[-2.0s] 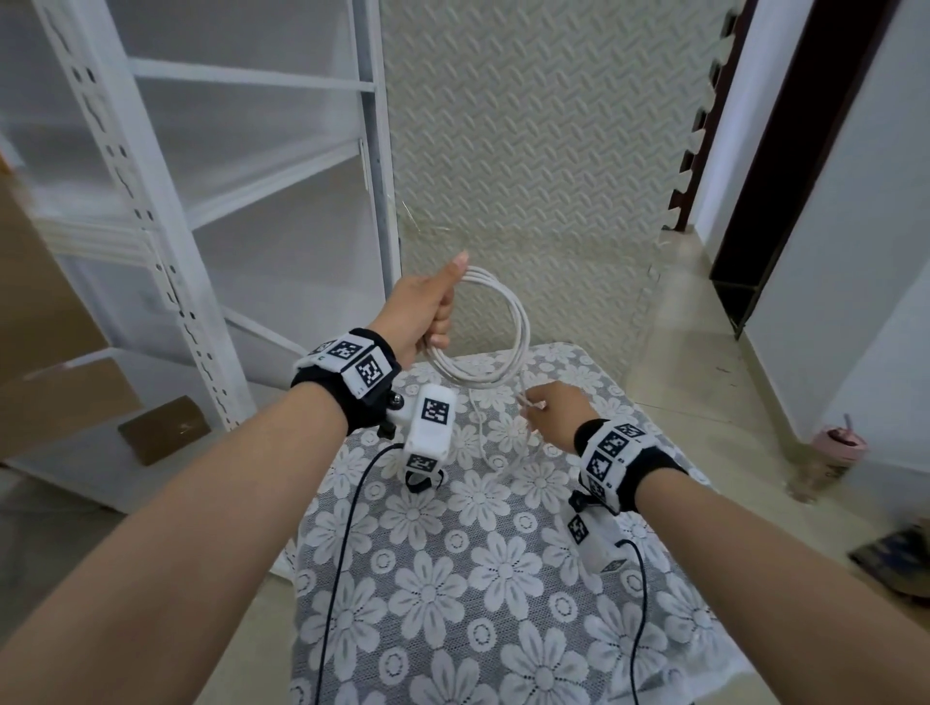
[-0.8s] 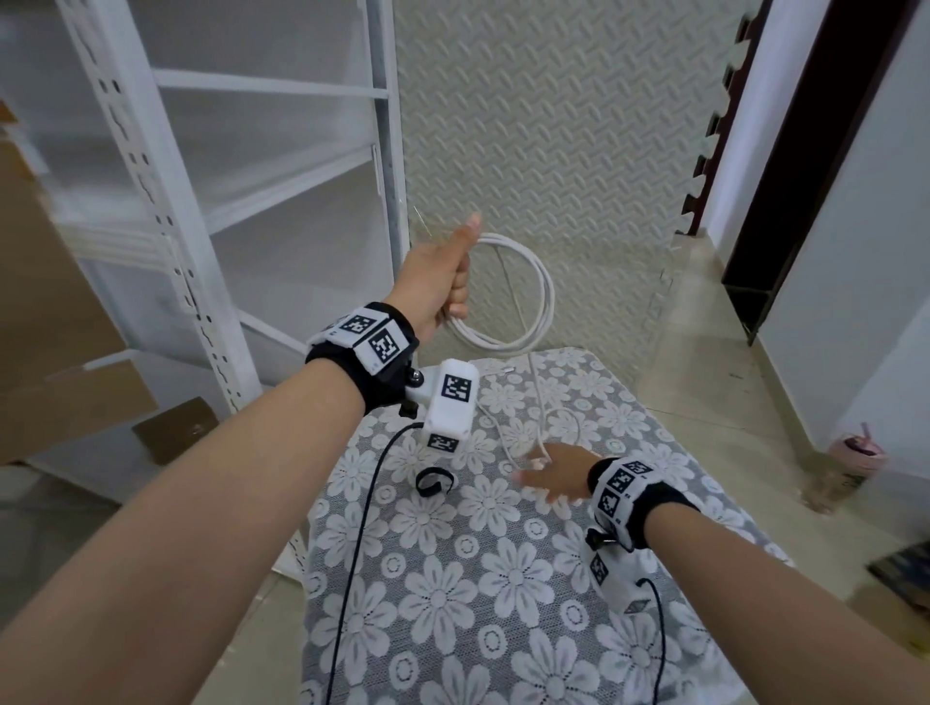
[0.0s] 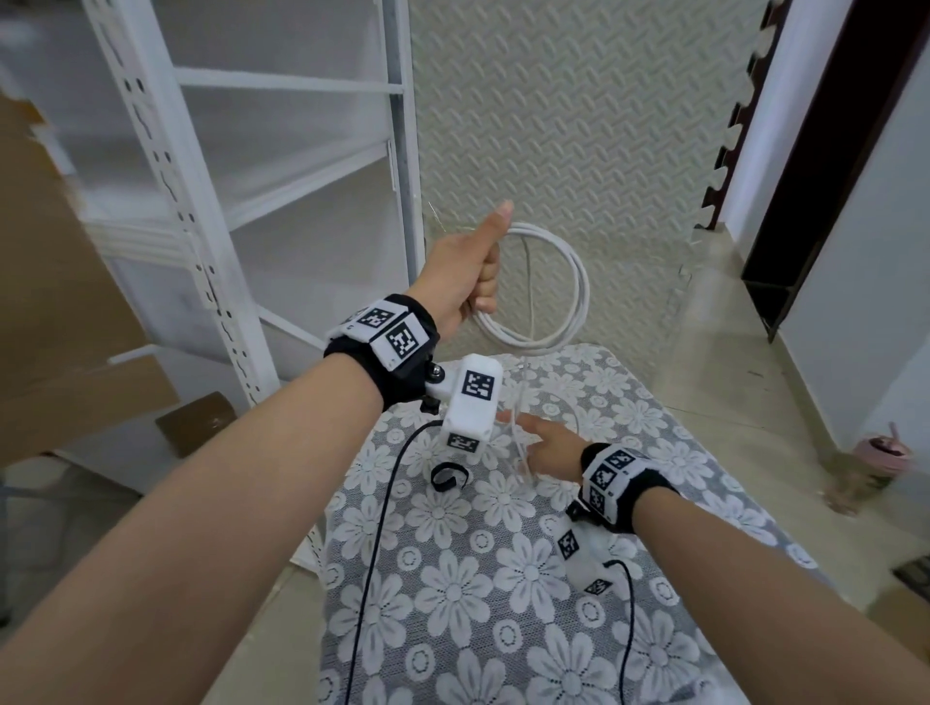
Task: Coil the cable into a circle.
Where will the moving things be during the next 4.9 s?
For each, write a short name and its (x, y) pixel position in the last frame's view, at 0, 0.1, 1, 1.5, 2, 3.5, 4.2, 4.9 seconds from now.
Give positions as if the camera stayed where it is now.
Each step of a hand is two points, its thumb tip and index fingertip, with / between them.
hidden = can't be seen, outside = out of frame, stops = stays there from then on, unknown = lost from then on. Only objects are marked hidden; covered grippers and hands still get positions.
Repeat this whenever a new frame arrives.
white cable: (532, 289) (531, 293) (518, 287) (519, 300) (488, 321) (492, 346) (467, 362) (481, 352)
left hand: (513, 206)/(473, 252) (512, 208)/(473, 254) (494, 203)/(459, 251) (500, 214)/(461, 259) (475, 245)/(442, 284) (493, 275)/(456, 303) (456, 297)/(426, 327) (432, 304)/(424, 347)
right hand: (527, 465)/(496, 419) (506, 472)/(487, 438) (521, 447)/(526, 457) (577, 466)/(584, 474) (588, 447)/(606, 452) (547, 367)/(529, 367) (519, 339)/(509, 352) (531, 338)/(515, 355)

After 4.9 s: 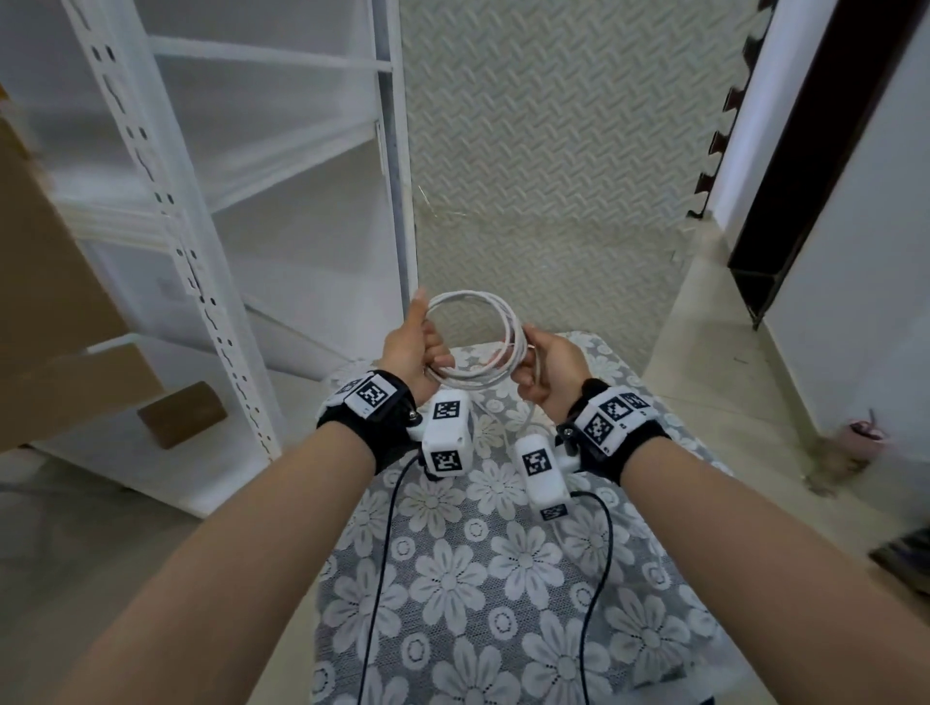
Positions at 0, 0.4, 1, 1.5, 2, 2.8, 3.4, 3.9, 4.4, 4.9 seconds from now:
white cable: (475, 340) (488, 347) (489, 404) (503, 416) (498, 379) (494, 420) (470, 375) (490, 362) (493, 422) (490, 390)
left hand: (425, 291)/(417, 335) (430, 312)/(436, 351) (480, 320)/(483, 375) (515, 338)/(485, 372) (472, 304)/(449, 348) (513, 340)/(487, 382) (463, 311)/(429, 337) (462, 307)/(443, 346) (510, 330)/(478, 393) (481, 300)/(450, 357)
right hand: (526, 326)/(510, 343) (511, 317)/(512, 338) (492, 361)/(508, 377) (483, 373)/(511, 388) (499, 354)/(505, 357) (478, 375)/(490, 390) (529, 319)/(500, 362) (506, 328)/(523, 353) (479, 388)/(486, 397) (492, 381)/(506, 384)

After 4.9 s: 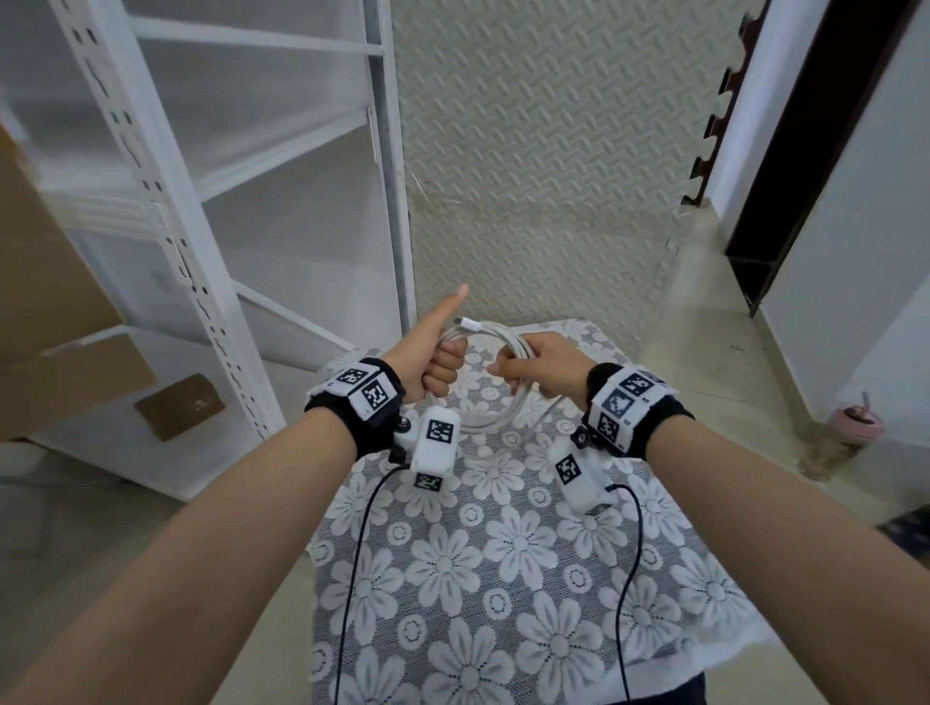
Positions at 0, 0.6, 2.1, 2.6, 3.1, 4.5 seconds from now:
white cable: (482, 375) (485, 378) (465, 397) (445, 388) (461, 376) (488, 347)
left hand: (473, 286)/(443, 343) (444, 277)/(454, 347) (482, 331)/(448, 350) (455, 331)/(427, 345) (462, 315)/(430, 332) (454, 297)/(442, 323)
right hand: (485, 367)/(499, 370) (493, 342)/(495, 348) (505, 352)/(502, 375) (594, 336)/(579, 340) (556, 339)/(550, 343) (501, 321)/(500, 332)

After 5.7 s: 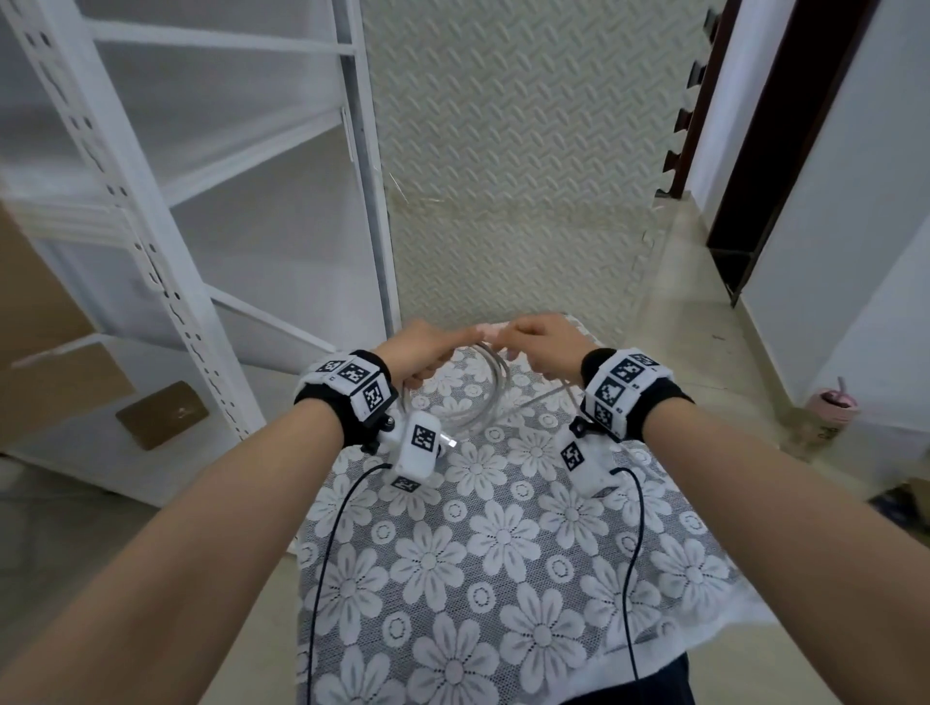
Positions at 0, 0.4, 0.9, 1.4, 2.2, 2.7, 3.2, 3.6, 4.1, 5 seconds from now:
white cable: (456, 387) (445, 361) (443, 341) (447, 333) (444, 335) (440, 333) (433, 332) (421, 330) (415, 332) (461, 341)
left hand: (492, 327)/(444, 349) (441, 297)/(408, 325) (418, 280)/(387, 316) (414, 277)/(389, 318) (411, 277)/(388, 313) (403, 274)/(384, 313) (394, 279)/(374, 318) (378, 281)/(361, 320) (373, 282)/(350, 324) (437, 280)/(409, 320)
right hand: (483, 332)/(490, 349) (513, 347)/(522, 356) (509, 363)/(515, 364) (501, 367)/(499, 364) (520, 340)/(528, 328) (525, 309)/(517, 346) (531, 294)/(528, 300) (505, 322)/(488, 345) (532, 317)/(502, 344) (494, 327)/(471, 324)

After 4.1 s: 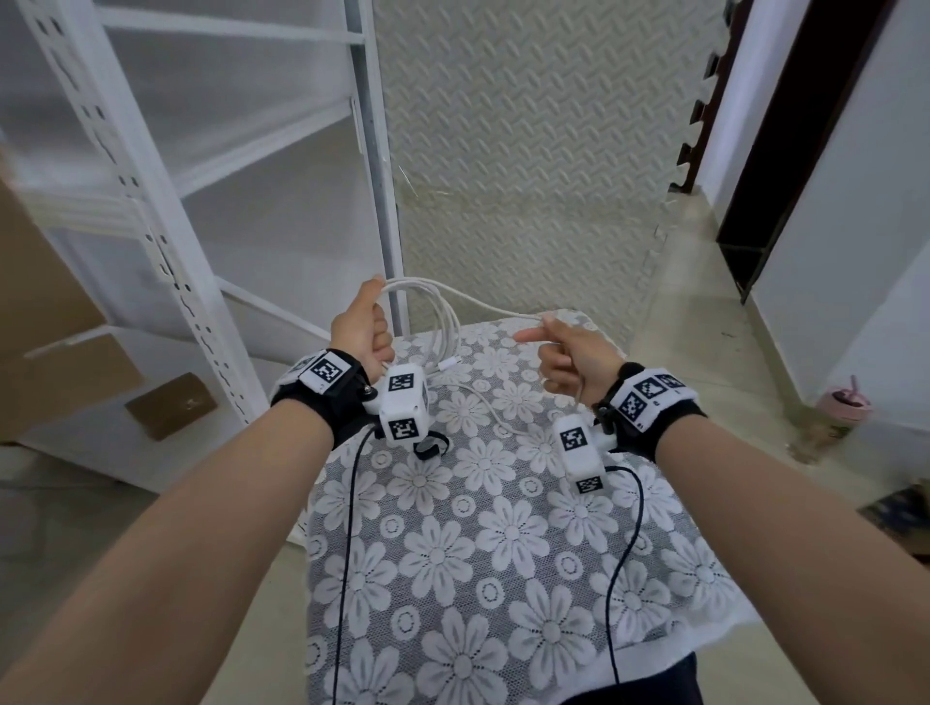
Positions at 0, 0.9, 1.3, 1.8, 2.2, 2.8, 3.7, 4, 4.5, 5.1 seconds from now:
white cable: (426, 326) (473, 336) (476, 329) (472, 321) (489, 331) (481, 369) (484, 373) (478, 365) (475, 344) (478, 368)
left hand: (385, 275)/(361, 318) (450, 274)/(421, 313) (433, 280)/(419, 326) (423, 279)/(415, 327) (444, 285)/(441, 338) (466, 294)/(469, 349) (490, 310)/(448, 339) (468, 305)/(433, 338) (438, 290)/(419, 336) (462, 301)/(462, 353)
right hand: (544, 312)/(514, 339) (507, 322)/(483, 318) (471, 319)/(484, 307) (473, 333)/(491, 303) (505, 300)/(505, 316) (486, 330)/(484, 341) (484, 334)/(488, 340) (501, 302)/(488, 334) (488, 337)/(490, 339) (490, 338)/(490, 345)

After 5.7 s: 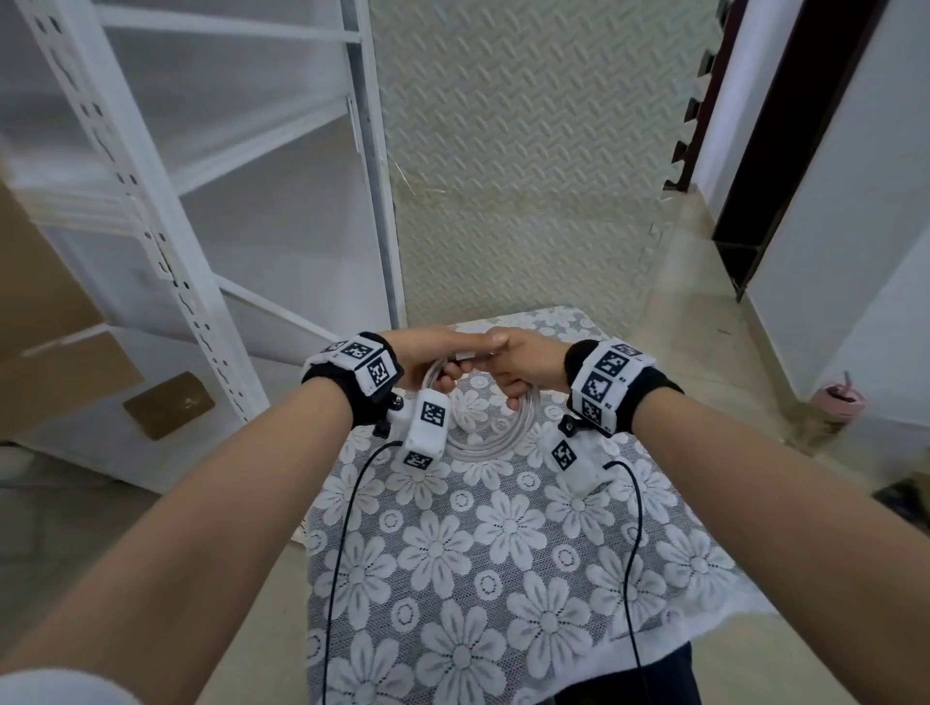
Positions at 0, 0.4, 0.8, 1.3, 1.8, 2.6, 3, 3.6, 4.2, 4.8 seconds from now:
white cable: (481, 406) (483, 377) (471, 329) (467, 318) (479, 344) (497, 330) (488, 385) (482, 384) (472, 323) (488, 372)
left hand: (503, 338)/(480, 362) (503, 314)/(462, 335) (466, 263)/(430, 300) (438, 252)/(414, 299) (469, 278)/(440, 316) (460, 278)/(458, 324) (494, 335)/(484, 358) (490, 315)/(448, 346) (432, 262)/(418, 313) (492, 295)/(469, 338)
right hand: (474, 361)/(467, 369) (483, 357)/(476, 340) (499, 307)/(498, 322) (532, 296)/(534, 300) (494, 292)/(494, 303) (505, 295)/(541, 316) (484, 341)/(512, 349) (478, 350)/(506, 351) (490, 299)/(497, 311) (481, 318)/(507, 334)

